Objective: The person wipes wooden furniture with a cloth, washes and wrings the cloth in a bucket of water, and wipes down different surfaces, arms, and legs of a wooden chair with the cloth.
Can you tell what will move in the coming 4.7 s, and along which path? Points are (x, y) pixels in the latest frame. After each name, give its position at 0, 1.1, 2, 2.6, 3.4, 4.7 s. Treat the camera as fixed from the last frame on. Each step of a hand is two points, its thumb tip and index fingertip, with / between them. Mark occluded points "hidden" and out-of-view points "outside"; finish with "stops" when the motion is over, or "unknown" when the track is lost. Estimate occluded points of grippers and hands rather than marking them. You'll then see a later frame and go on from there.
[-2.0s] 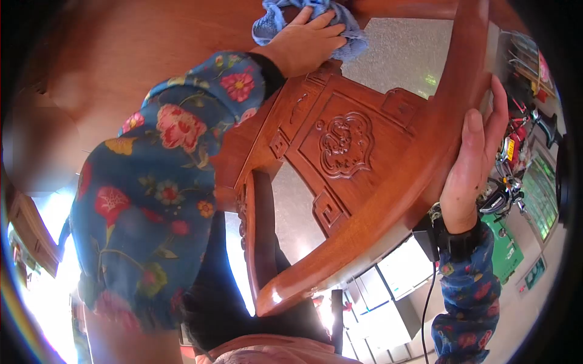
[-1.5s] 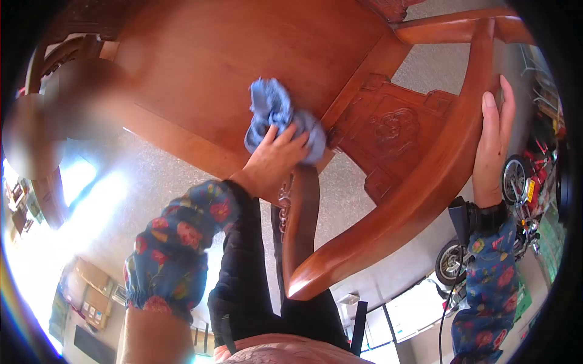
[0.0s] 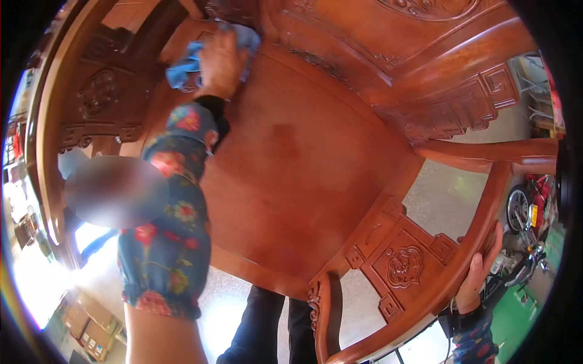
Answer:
blue cloth: (211, 56) (188, 115) (216, 244) (140, 209) (319, 249) (304, 327)
left hand: (243, 50)/(234, 36) (219, 132)/(207, 111) (244, 264)/(236, 249) (151, 208)/(131, 211) (325, 258)/(338, 246) (306, 332)/(306, 320)
right hand: (483, 255)/(498, 223) (491, 241)/(499, 217) (486, 244)/(495, 216) (469, 254)/(482, 229) (485, 245)/(492, 218) (472, 253)/(485, 224)

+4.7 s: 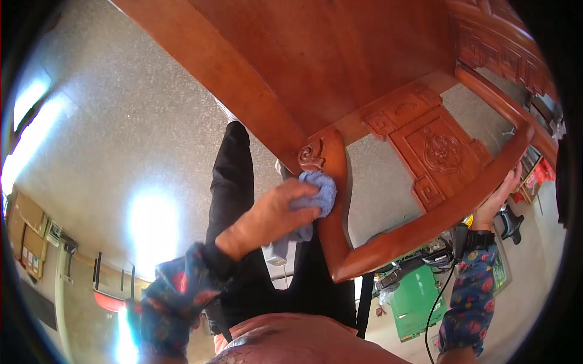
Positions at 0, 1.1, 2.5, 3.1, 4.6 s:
blue cloth: (310, 202) (276, 243) (306, 161) (302, 133) (291, 148)
left hand: (313, 212)/(315, 191) (276, 237)/(283, 220) (327, 220)/(295, 190) (326, 223)/(291, 190) (327, 220)/(295, 186)
right hand: (512, 173)/(516, 160) (509, 193)/(509, 163) (308, 172)/(301, 159) (290, 166)/(284, 160) (287, 172)/(283, 164)

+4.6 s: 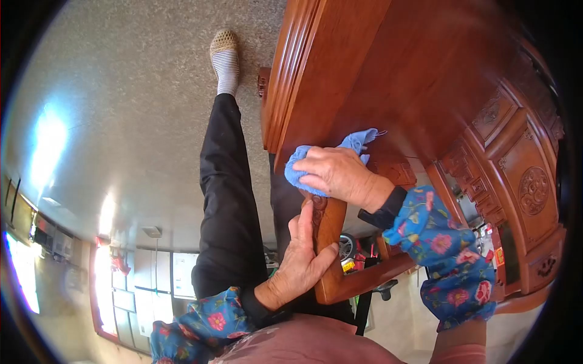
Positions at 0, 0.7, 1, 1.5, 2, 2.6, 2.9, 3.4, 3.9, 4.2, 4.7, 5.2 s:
blue cloth: (323, 161) (364, 172) (338, 169) (332, 147) (339, 146) (359, 152) (346, 152) (332, 156) (345, 144) (343, 142) (343, 142) (332, 145)
left hand: (331, 245)/(308, 200) (301, 188)/(298, 186) (291, 181)/(284, 165) (318, 144)/(323, 132) (323, 149)/(313, 122) (346, 152)/(344, 145) (292, 140)/(298, 132) (290, 179)/(292, 178) (287, 183)/(296, 181) (284, 180)/(315, 184) (294, 180)/(318, 184) (296, 180)/(319, 186)
right hand: (304, 181)/(301, 170) (351, 175)/(349, 167) (341, 164)/(334, 155) (365, 143)/(366, 130) (379, 156)/(376, 151) (366, 164)/(372, 108) (352, 144)/(347, 126) (318, 187)/(313, 174) (315, 165)/(319, 165) (313, 171)/(314, 168) (308, 167)/(311, 165) (297, 170)/(299, 168)

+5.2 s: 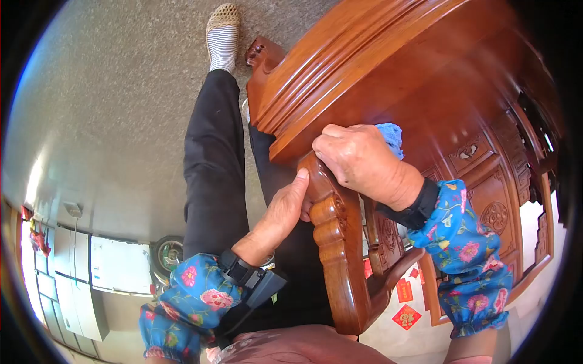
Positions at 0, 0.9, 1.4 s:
blue cloth: (384, 139) (375, 145) (366, 134)
left hand: (303, 172)/(318, 184) (296, 168)/(319, 179) (280, 171)/(301, 178)
right hand: (325, 158)/(330, 157) (321, 174)/(315, 167) (301, 187)/(304, 177)

